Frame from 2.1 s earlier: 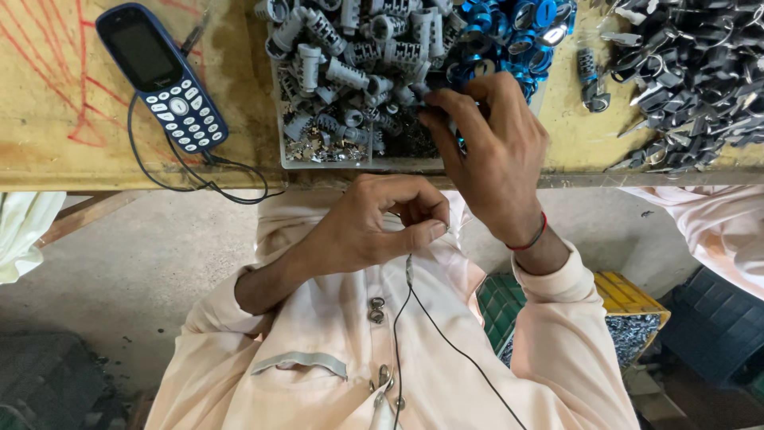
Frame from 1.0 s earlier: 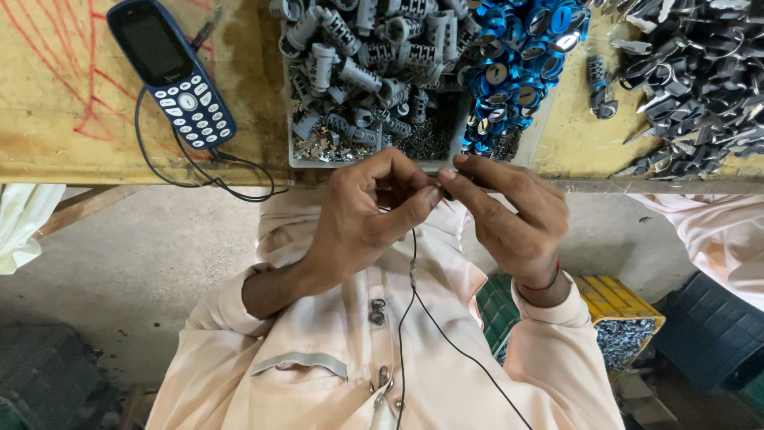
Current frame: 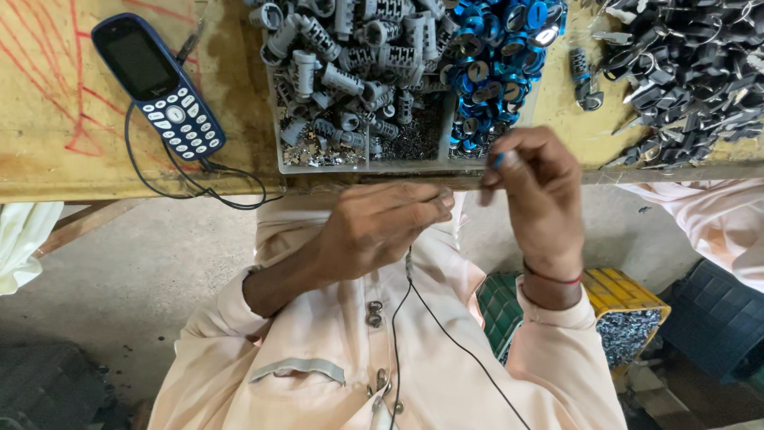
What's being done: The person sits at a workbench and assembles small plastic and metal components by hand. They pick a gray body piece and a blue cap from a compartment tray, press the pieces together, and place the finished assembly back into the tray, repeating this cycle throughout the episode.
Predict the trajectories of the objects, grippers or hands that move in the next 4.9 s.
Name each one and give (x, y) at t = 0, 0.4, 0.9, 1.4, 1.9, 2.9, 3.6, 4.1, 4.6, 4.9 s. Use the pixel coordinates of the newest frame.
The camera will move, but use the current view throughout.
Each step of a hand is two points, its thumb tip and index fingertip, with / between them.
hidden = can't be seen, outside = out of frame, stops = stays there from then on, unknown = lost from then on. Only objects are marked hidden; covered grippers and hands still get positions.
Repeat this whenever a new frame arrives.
gray lock cylinder body: (444, 198) (450, 190) (447, 201) (468, 186) (477, 225) (469, 250) (404, 247) hidden hidden hidden
blue cap: (498, 160) (489, 180) (458, 201) (481, 188) (495, 228) (482, 251) hidden hidden hidden hidden
black keys with attached lock cylinder: (585, 85) (585, 85) (585, 85) (585, 85) (579, 115) (494, 213) (431, 214) hidden hidden hidden
left hand: (428, 222)/(445, 205) (424, 210)/(452, 189) (431, 214)/(433, 206) (476, 205)/(478, 175) (485, 239)/(496, 211) (480, 256)/(479, 239) (415, 262)/(413, 233) (346, 301)/(346, 292) (314, 231)/(330, 205) (316, 216)/(321, 212)
right hand: (500, 158)/(500, 148) (483, 188)/(492, 161) (468, 200)/(469, 189) (526, 162)/(541, 136) (596, 147)/(614, 123) (514, 245)/(567, 232) (410, 277)/(427, 227) (437, 208)/(472, 146) (418, 210)/(430, 200) (409, 204)/(423, 194)

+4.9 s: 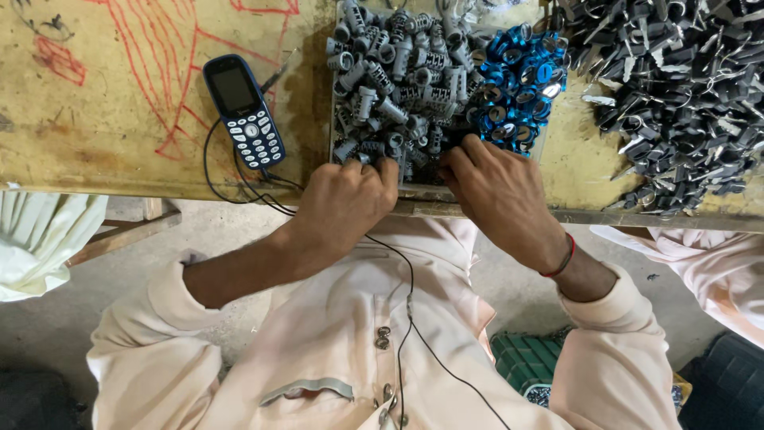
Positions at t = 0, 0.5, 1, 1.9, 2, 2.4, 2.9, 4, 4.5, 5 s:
small metal shutter piece: hidden hidden (471, 168) (471, 172) (472, 172) (481, 174) hidden hidden (494, 180) (494, 191)
left hand: (368, 187)/(373, 182) (399, 175)/(392, 164) (454, 170)/(462, 160) (457, 175)/(462, 164) (460, 175)/(466, 163) (471, 179)/(479, 159) (476, 175)/(487, 160) (484, 213)/(483, 207) (490, 183)/(489, 180) (486, 191)/(487, 187)
right hand: (442, 175)/(453, 166) (462, 143)/(463, 133) (484, 164)/(475, 170) (482, 171)/(467, 174) (482, 172)/(469, 173) (492, 171)/(474, 175) (489, 172)/(479, 171) (521, 164)/(530, 159) (508, 176)/(520, 168) (493, 200)/(501, 190)

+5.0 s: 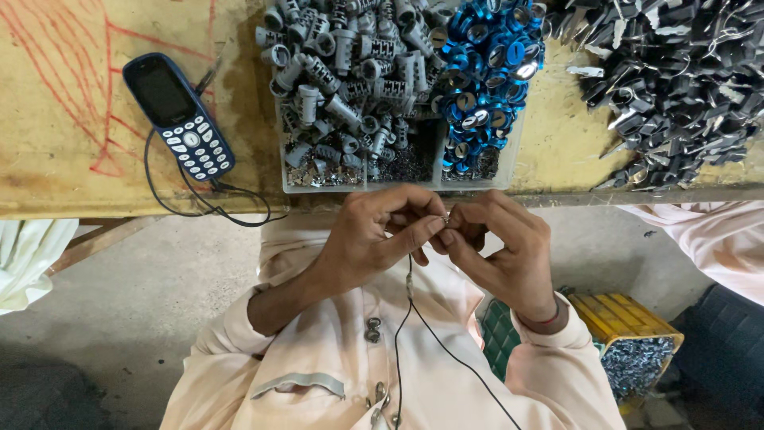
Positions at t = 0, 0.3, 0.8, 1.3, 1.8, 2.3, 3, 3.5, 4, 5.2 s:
gray lock cylinder body: hidden hidden hidden (412, 136) (411, 194) (424, 218) (449, 226) (446, 239) (438, 212) (445, 254)
blue cap: hidden hidden hidden hidden hidden hidden hidden (472, 127) (451, 213) (457, 259)
small metal shutter piece: (446, 220) (442, 224) (429, 248) (418, 263) (391, 238) (404, 223) hidden hidden hidden hidden
left hand: (435, 224)/(439, 215) (432, 230)/(432, 217) (421, 251)/(423, 239) (410, 265)/(414, 260) (380, 240)/(385, 231) (398, 229)/(394, 224) (435, 244)/(431, 210) (439, 248)/(445, 235) (420, 230)/(433, 216) (465, 274)/(481, 251)
right hand: (447, 228)/(454, 218) (444, 226)/(459, 218) (435, 252)/(445, 242) (409, 149)/(413, 137) (412, 214)/(406, 196) (424, 214)/(419, 203) (433, 215)/(446, 200) (474, 137)/(484, 115) (471, 199)/(461, 187) (565, 145)/(588, 128)

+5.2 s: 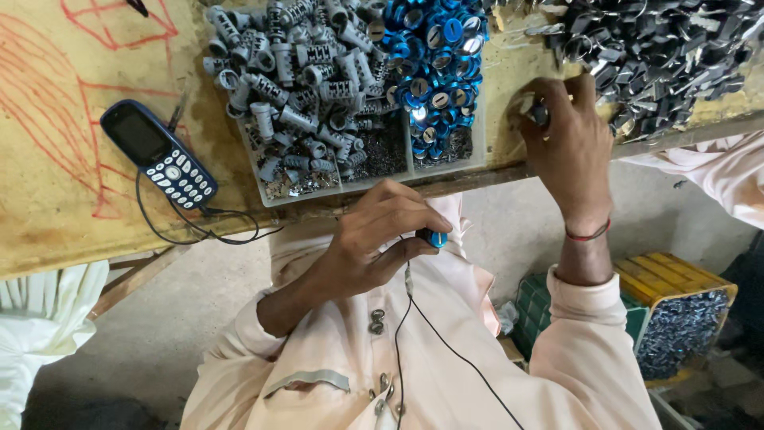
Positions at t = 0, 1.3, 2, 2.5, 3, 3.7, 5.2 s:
gray lock cylinder body: (425, 235) hidden (402, 209) (419, 205) (522, 41) stops
blue cap: (439, 239) hidden (418, 206) (467, 138) (525, 56) stops
pair of black keys on ring: (537, 112) (556, 101) (488, 161) (441, 203) (534, 77) stops
left hand: (439, 250)/(444, 226) outside (352, 224)/(339, 199) (408, 204)/(401, 166) (300, 173)/(307, 141) (306, 195)/(311, 158) (345, 155)/(347, 142)
right hand: (525, 112)/(542, 92) (558, 118)/(574, 106) (406, 195)/(380, 177) (433, 187)/(399, 136) (452, 109)/(450, 89) (403, 137)/(404, 124) (382, 153)/(385, 145)

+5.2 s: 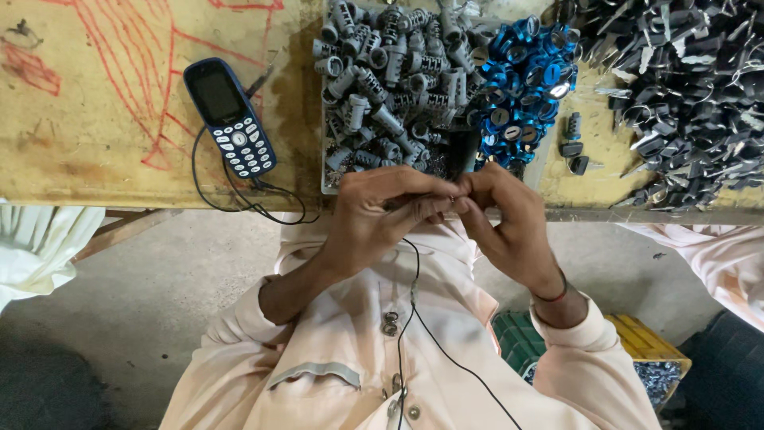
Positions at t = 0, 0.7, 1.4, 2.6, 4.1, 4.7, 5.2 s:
gray lock cylinder body: hidden hidden hidden hidden hidden (425, 161) (465, 213)
small metal shutter piece: (455, 198) (472, 230) (495, 197) (495, 206) (466, 226) (456, 255) (452, 236)
left hand: (442, 198)/(448, 188) (462, 232)/(465, 224) (486, 197)/(490, 192) (487, 205)/(490, 196) (462, 228)/(468, 220) (449, 258)/(449, 255) (443, 242)/(447, 233)
right hand: (462, 199)/(466, 192) (533, 179)/(540, 178) (497, 201)/(505, 195) (503, 206)/(505, 204) (473, 221)/(478, 218) (435, 177)/(439, 162) (464, 221)/(474, 186)

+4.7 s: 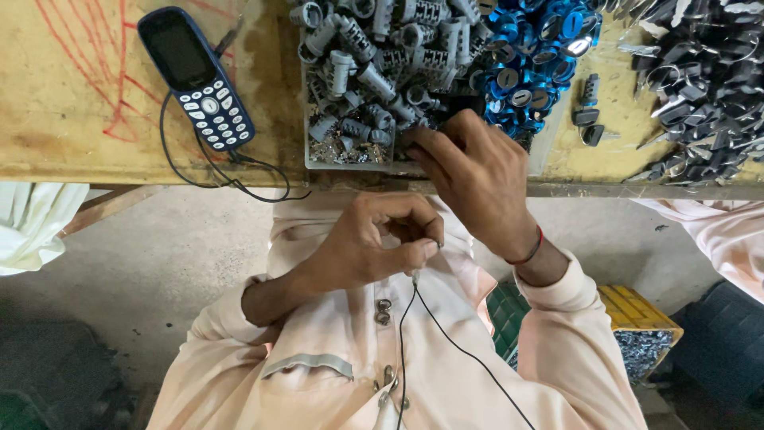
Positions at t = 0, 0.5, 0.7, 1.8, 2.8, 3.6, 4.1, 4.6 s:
gray lock cylinder body: (406, 139) (450, 198) (452, 204) (454, 217) (451, 241) (453, 227) (420, 244) (418, 263)
small metal shutter piece: (438, 245) (431, 226) (439, 220) hidden hidden hidden hidden hidden
left hand: (429, 249)/(431, 244) (421, 233)/(427, 223) (429, 223)/(431, 217) (452, 226)/(448, 201) (432, 242)/(425, 238) (442, 224)/(436, 215) (419, 257)/(417, 236) (415, 274)/(413, 259)
right hand: (418, 157)/(421, 140) (449, 207)/(458, 169) (450, 211)/(459, 180) (450, 219)/(462, 198) (452, 234)/(461, 224) (457, 218)/(466, 211) (432, 173)/(437, 163) (405, 154)/(416, 148)

